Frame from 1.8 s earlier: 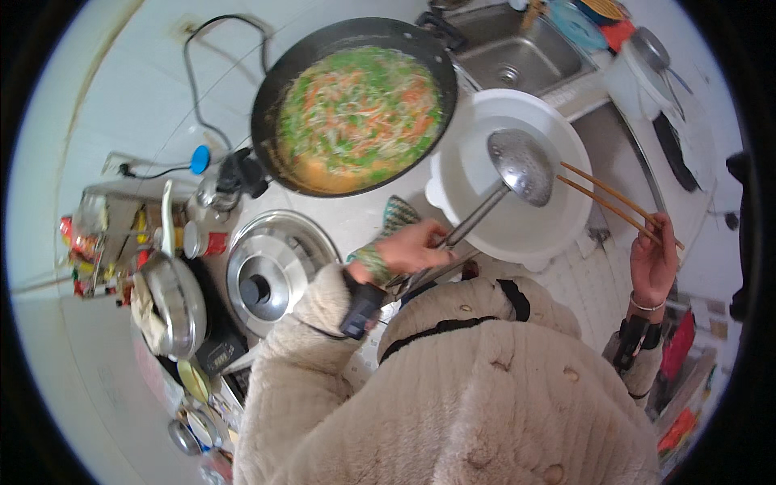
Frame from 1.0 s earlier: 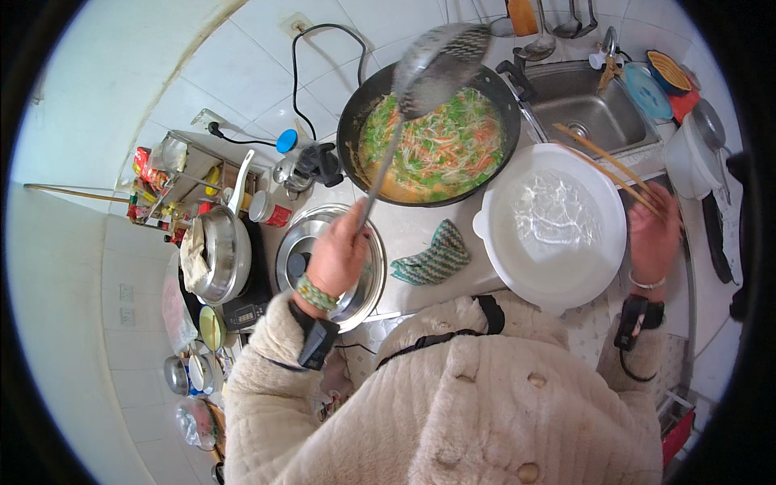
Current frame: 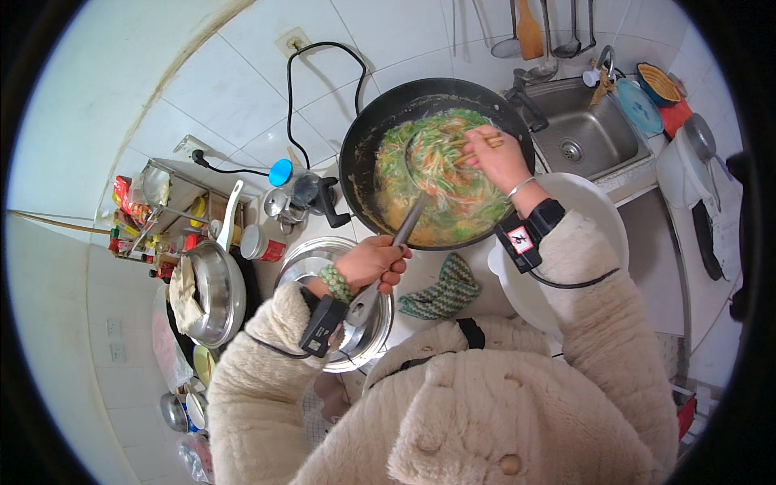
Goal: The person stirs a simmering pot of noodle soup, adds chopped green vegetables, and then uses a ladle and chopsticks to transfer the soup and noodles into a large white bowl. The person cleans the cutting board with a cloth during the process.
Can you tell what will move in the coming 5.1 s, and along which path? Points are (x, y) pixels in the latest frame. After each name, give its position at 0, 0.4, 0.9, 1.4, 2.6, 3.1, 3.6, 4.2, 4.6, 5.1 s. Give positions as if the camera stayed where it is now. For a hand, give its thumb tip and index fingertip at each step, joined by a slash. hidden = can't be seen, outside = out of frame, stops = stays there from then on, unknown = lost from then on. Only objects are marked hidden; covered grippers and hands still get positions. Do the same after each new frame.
metal slotted skimmer ladle: (423, 196) (428, 202) (420, 194) (422, 195) (434, 187) (421, 177) (415, 182) (420, 192) (461, 211) (532, 245)
pair of wooden chopsticks: (478, 147) (548, 147) (577, 206) (575, 221) (590, 238) (590, 245) (591, 248) (592, 251) (596, 256) (604, 274)
left hand: (401, 252)/(406, 257) (404, 266)/(409, 274) (396, 276)/(406, 280) (399, 284)/(409, 285) (408, 281)/(419, 281) (393, 280)/(407, 280) (389, 286)/(403, 285) (398, 293)/(410, 293) (425, 327)/(432, 323) (472, 320)/(472, 309)
right hand: (472, 133)/(468, 141) (566, 136)/(550, 132) (616, 206)/(598, 193) (617, 224)/(599, 210) (629, 247)/(614, 232) (628, 252)/(613, 237) unknown

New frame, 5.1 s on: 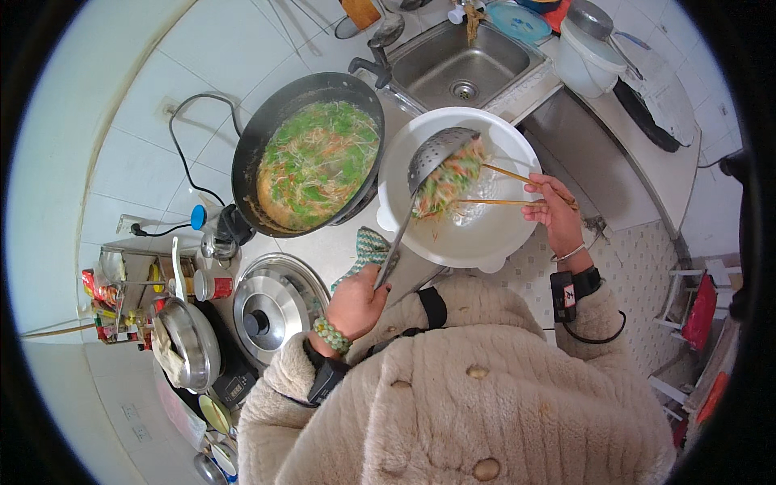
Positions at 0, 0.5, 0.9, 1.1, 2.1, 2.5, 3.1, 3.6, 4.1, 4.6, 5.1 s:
metal slotted skimmer ladle: (415, 192) (326, 164) (247, 184) (238, 186) (320, 176) (287, 192) (226, 205) (288, 197) (329, 181) (308, 182) (283, 171)
pair of wooden chopsticks: (515, 189) (508, 191) (499, 196) (514, 160) (363, 126) (370, 109) (382, 118) (374, 113) (383, 112) (412, 102) (507, 187)
left hand: (381, 284)/(379, 273) (322, 287)/(323, 277) (262, 255)/(259, 262) (255, 252)/(249, 260) (320, 225)/(328, 233) (285, 250)/(294, 257) (237, 262)/(243, 269) (291, 260)/(298, 263) (328, 236)/(335, 244) (309, 249)/(318, 253) (276, 253)/(294, 256)
right hand: (547, 182)/(533, 177) (509, 185)/(503, 182) (508, 185)/(501, 184) (528, 144)/(516, 144) (363, 114)/(362, 119) (377, 90)/(368, 92) (377, 103)/(373, 103) (371, 106)/(367, 108) (388, 94)/(380, 96) (440, 87)/(422, 87) (522, 176)/(512, 171)

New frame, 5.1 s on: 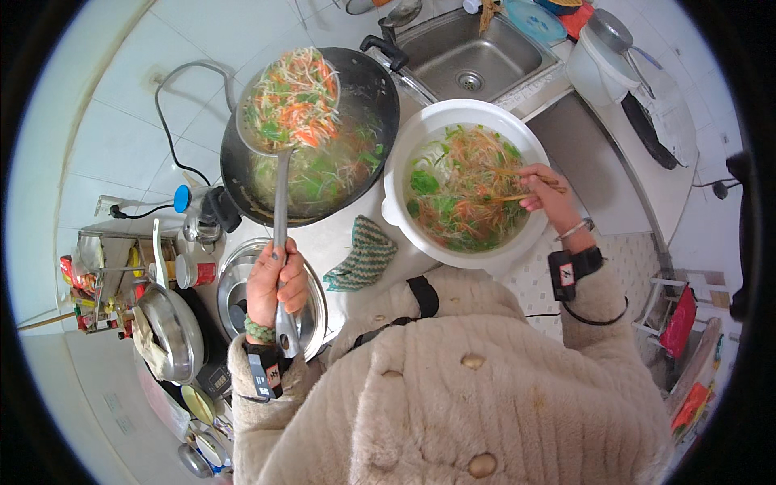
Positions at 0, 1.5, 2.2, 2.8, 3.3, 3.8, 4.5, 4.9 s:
metal slotted skimmer ladle: (284, 154) (285, 166) (284, 171) (323, 159) (432, 193) (393, 158) (236, 157) (309, 170)
pair of wooden chopsticks: (515, 187) (521, 177) (519, 156) (550, 188) (551, 196) (507, 197) (515, 203) (521, 205)
left hand: (272, 246)/(291, 249) (275, 267)/(293, 267) (275, 273)/(294, 273) (301, 278)/(318, 278) (386, 289)/(380, 275) (362, 295)/(370, 286) (249, 221)/(247, 233) (292, 228)/(302, 240)
right hand: (531, 178)/(521, 172) (538, 167)/(526, 164) (545, 151)/(533, 152) (573, 182)/(562, 180) (568, 190)/(558, 188) (516, 189)/(507, 189) (534, 191)/(527, 191) (541, 197)/(533, 197)

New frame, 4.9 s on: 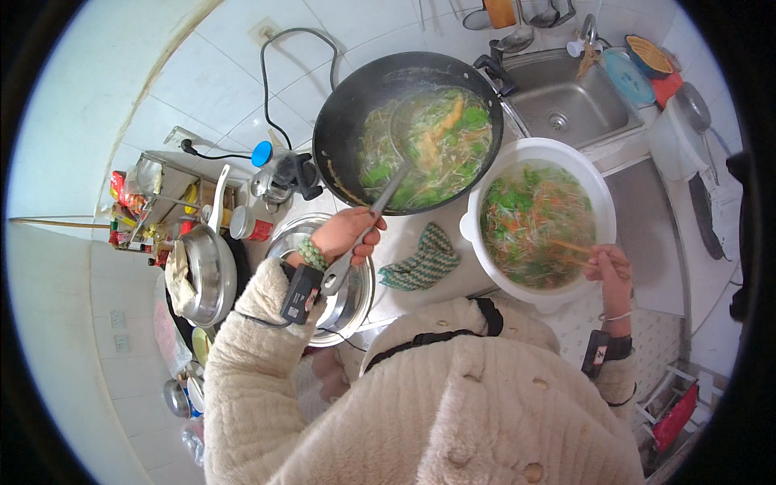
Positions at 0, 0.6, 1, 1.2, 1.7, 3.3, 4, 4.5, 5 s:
metal slotted skimmer ladle: (406, 165) (399, 170) (333, 157) (322, 159) (359, 175) (412, 150) (416, 152) (511, 207) (481, 168)
pair of wooden chopsticks: (582, 255) (576, 251) (573, 251) (572, 250) (574, 256) (583, 231) (582, 252) (597, 254) (574, 245)
left hand: (375, 214)/(380, 227) (368, 223)/(379, 236) (314, 218)/(325, 229) (311, 220)/(318, 231) (341, 238)/(344, 247) (364, 232)/(382, 244) (381, 240)/(395, 249) (447, 285)/(443, 270) (427, 276)/(431, 273)
right hand: (602, 252)/(595, 250) (598, 245)/(589, 244) (596, 244)/(586, 242) (593, 244)/(585, 242) (596, 251)/(587, 249) (598, 231)/(589, 228) (600, 248)/(592, 243) (620, 249)/(608, 246) (578, 238)/(572, 234)

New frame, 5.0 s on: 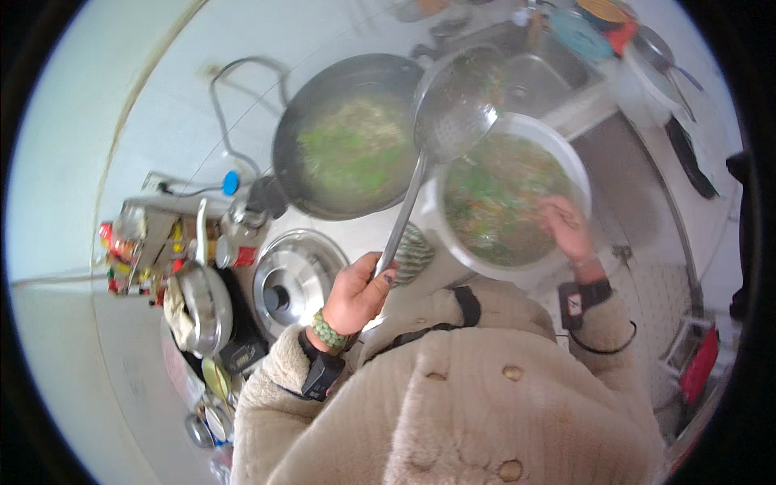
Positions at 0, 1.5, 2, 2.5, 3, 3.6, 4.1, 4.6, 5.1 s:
metal slotted skimmer ladle: (424, 156) (361, 163) (273, 166) (330, 193) (368, 178) (280, 165) (334, 153) (371, 165) (291, 166)
pair of wooden chopsticks: (546, 215) (548, 229) (544, 229) (544, 234) (546, 236) (546, 233) (550, 237) (550, 239) (543, 234)
left hand: (389, 271)/(395, 268) (341, 219)/(354, 230) (274, 227)/(278, 239) (309, 251)/(315, 263) (340, 236)/(351, 247) (277, 218)/(284, 226) (329, 204)/(335, 213) (345, 218)/(358, 230) (281, 224)/(291, 232)
right hand: (549, 207)/(542, 203) (555, 227)/(549, 222) (551, 225)/(545, 222) stops

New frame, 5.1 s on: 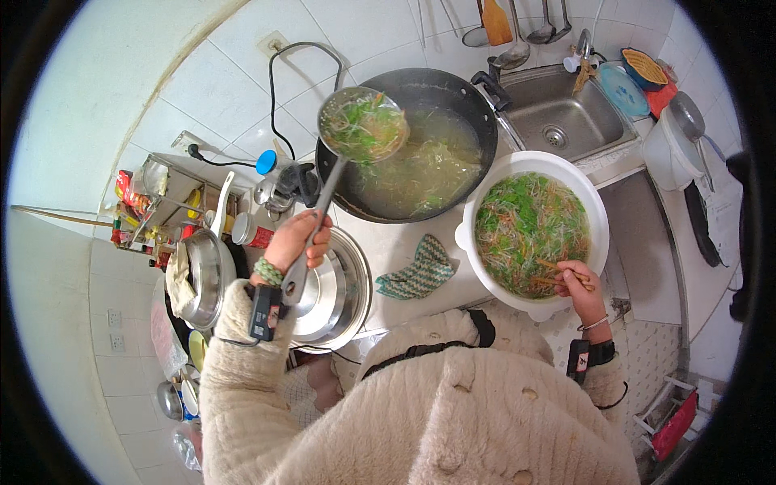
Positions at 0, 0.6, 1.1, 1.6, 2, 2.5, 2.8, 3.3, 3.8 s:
metal slotted skimmer ladle: (342, 159) (376, 203) (419, 193) (379, 180) (368, 175) (373, 172) (412, 171) (499, 233) (494, 228)
pair of wooden chopsticks: (560, 273) (560, 276) (561, 275) (563, 260) (563, 257) (563, 258) (559, 262) (578, 258) (567, 241)
left hand: (319, 213)/(327, 224) (345, 250)/(350, 263) (391, 249)/(404, 257) (386, 228)/(400, 233) (373, 235)/(389, 238) (370, 250)/(383, 253) (400, 277)/(408, 276) (433, 302)/(430, 285) (436, 303)/(435, 288)
right hand: (567, 271)/(561, 266) (567, 272)/(562, 267) (569, 273)/(562, 268) (582, 256)/(574, 250) (582, 252)/(574, 245) (580, 252)/(571, 246) (579, 255)/(570, 250) (614, 256)/(598, 251) (593, 240)/(576, 234)

